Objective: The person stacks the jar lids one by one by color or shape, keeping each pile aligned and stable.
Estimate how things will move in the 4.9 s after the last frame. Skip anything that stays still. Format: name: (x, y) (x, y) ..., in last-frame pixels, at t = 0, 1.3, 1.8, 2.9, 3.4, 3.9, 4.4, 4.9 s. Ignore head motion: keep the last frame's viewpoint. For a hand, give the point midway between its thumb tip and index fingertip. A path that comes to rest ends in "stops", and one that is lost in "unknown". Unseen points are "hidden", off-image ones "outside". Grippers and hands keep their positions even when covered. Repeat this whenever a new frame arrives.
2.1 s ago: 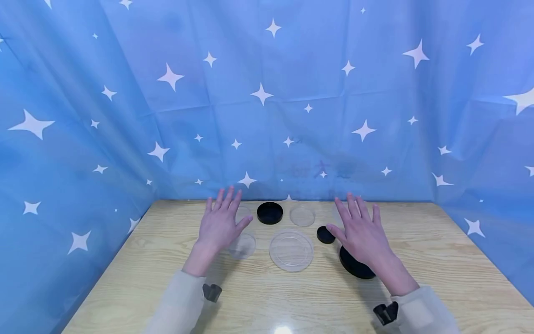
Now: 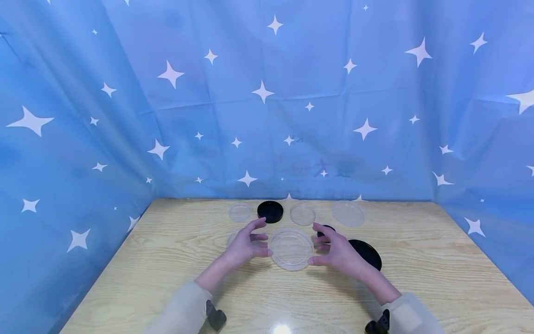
large clear plastic lid: (291, 250) (291, 250) (293, 250) (293, 252) (293, 252) (293, 252) (290, 258) (280, 270)
left hand: (275, 235) (276, 243) (279, 247) (282, 251) (283, 251) (283, 252) (279, 259) (268, 270)
right hand: (318, 242) (318, 248) (318, 249) (316, 252) (316, 252) (316, 253) (314, 258) (304, 269)

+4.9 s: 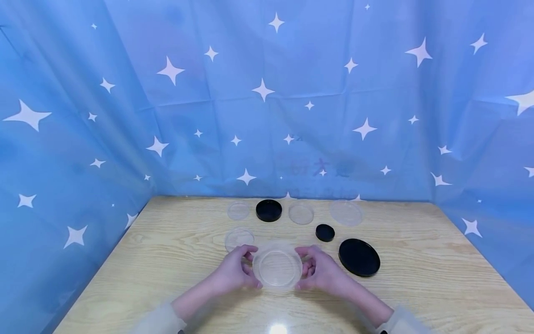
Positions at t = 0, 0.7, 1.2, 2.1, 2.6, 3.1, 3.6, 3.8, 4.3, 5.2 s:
large clear plastic lid: (278, 268) (272, 283) (273, 285) (285, 280) stops
left hand: (266, 268) (257, 282) (257, 285) (260, 268) (293, 232) (318, 205) (334, 195) (337, 195) (343, 194) (343, 196)
right hand: (303, 268) (296, 281) (296, 284) (306, 267) (330, 227) (361, 206) (379, 205) (380, 205) (380, 206) (374, 211)

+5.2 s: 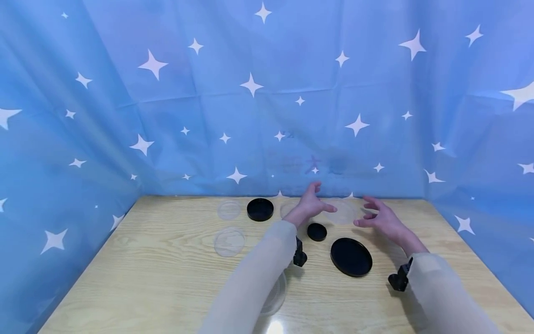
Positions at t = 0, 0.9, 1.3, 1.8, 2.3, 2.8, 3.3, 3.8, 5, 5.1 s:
medium clear plastic lid: (340, 212) (340, 212) (340, 212) (343, 211) (344, 212) (345, 212) (346, 212) (345, 210) (298, 212) (295, 214)
left hand: (336, 195) (334, 201) (336, 203) (338, 209) (340, 213) (343, 210) (343, 209) (341, 207) (296, 212) (293, 214)
right hand: (366, 209) (364, 210) (360, 210) (361, 214) (361, 217) (362, 215) (362, 214) (363, 211) (321, 213) (319, 215)

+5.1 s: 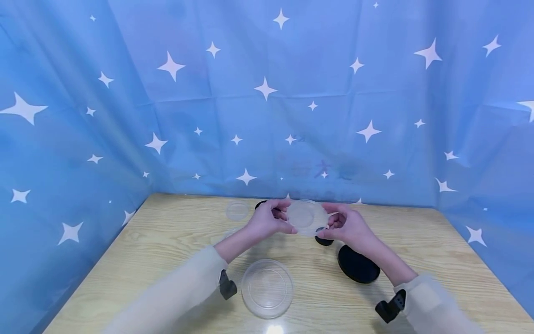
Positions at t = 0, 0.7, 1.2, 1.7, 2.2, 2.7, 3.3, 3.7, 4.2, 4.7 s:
medium clear plastic lid: (306, 217) (285, 242) (269, 261) (263, 274) (264, 283) stops
left hand: (301, 218) (276, 242) (259, 265) (253, 278) (252, 285) stops
right hand: (328, 220) (306, 243) (290, 263) (284, 274) (283, 282) (283, 282) (283, 284) (283, 285) (282, 286) (284, 281)

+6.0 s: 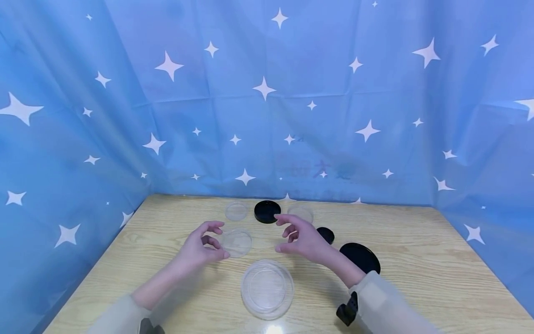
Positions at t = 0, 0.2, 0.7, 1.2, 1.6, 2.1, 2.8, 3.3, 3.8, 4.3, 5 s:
smaller clear plastic lid: (237, 242) (237, 242) (237, 242) (237, 242) (237, 242) (237, 242) (239, 243) (240, 243) (240, 243) (240, 242) (248, 243)
left hand: (232, 240) (227, 236) (219, 233) (226, 236) (228, 238) (231, 242) (232, 243) (234, 246) (235, 245) (236, 243) (242, 243)
right hand: (282, 232) (275, 230) (266, 226) (259, 232) (259, 234) (258, 238) (257, 242) (257, 242) (256, 241) (257, 239) (265, 239)

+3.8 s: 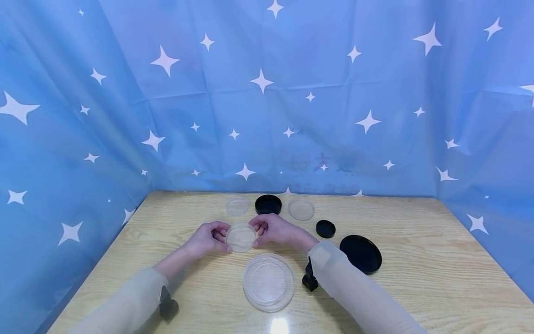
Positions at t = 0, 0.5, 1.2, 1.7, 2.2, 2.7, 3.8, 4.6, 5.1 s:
smaller clear plastic lid: (241, 238) (242, 236) (249, 237) (255, 245) (261, 262) (262, 272) (262, 276) stops
left hand: (237, 239) (238, 237) (243, 237) (250, 247) (256, 262) (256, 271) (256, 277) stops
right hand: (257, 235) (259, 233) (266, 233) (275, 242) (282, 259) (282, 270) (281, 276) stops

